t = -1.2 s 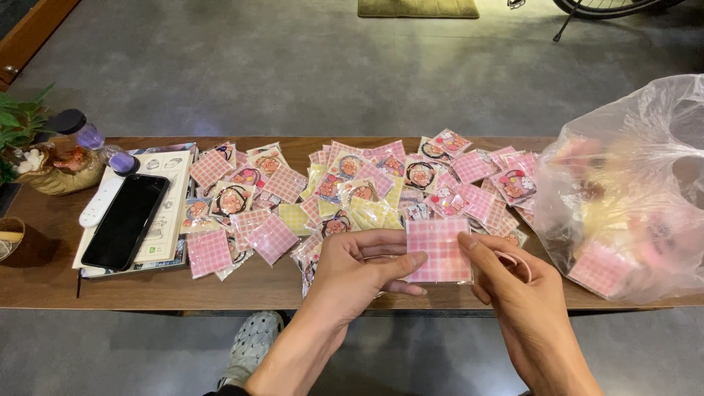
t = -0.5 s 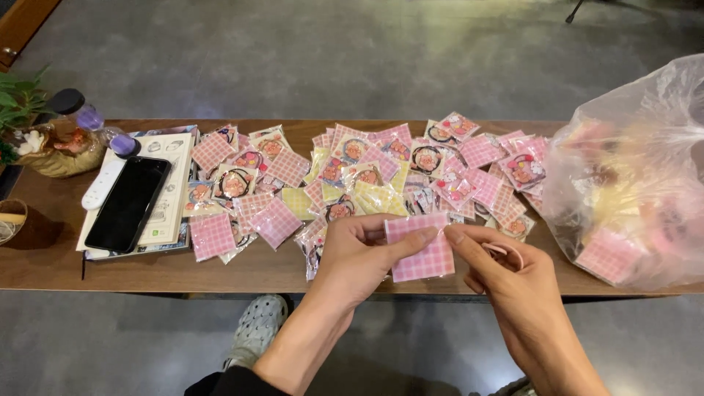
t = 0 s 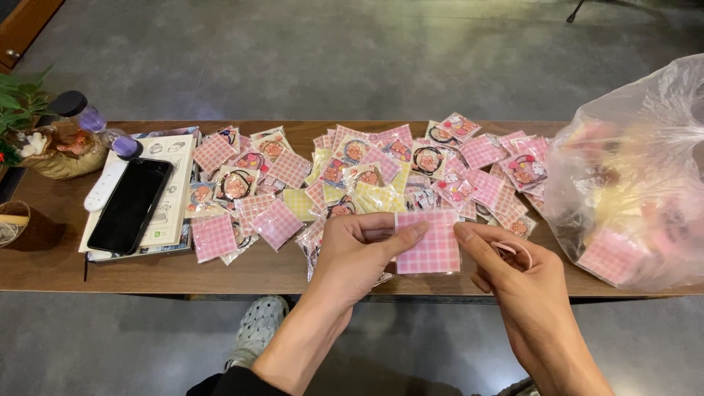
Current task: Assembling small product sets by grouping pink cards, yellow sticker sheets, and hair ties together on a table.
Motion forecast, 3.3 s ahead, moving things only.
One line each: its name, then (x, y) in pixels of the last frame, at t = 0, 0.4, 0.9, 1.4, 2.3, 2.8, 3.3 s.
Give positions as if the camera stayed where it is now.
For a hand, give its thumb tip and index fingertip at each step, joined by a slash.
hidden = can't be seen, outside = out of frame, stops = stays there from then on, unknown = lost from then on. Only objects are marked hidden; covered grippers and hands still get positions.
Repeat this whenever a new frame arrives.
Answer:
pink plaid card in clear sleeve: (427, 242) (433, 240) (434, 239) (431, 255) (436, 245) (431, 248) (433, 257)
left hand: (428, 226)/(426, 228) (417, 220)/(413, 217) (430, 229)/(425, 218) (433, 243)/(429, 228) (418, 219)/(424, 217) (438, 235)/(404, 265) (437, 239)/(429, 259)
right hand: (460, 228)/(453, 232) (467, 228)/(460, 230) (469, 229)/(462, 230) (450, 237)/(445, 245) (460, 230)/(454, 241) (453, 233)/(449, 244) (449, 239)/(442, 251)

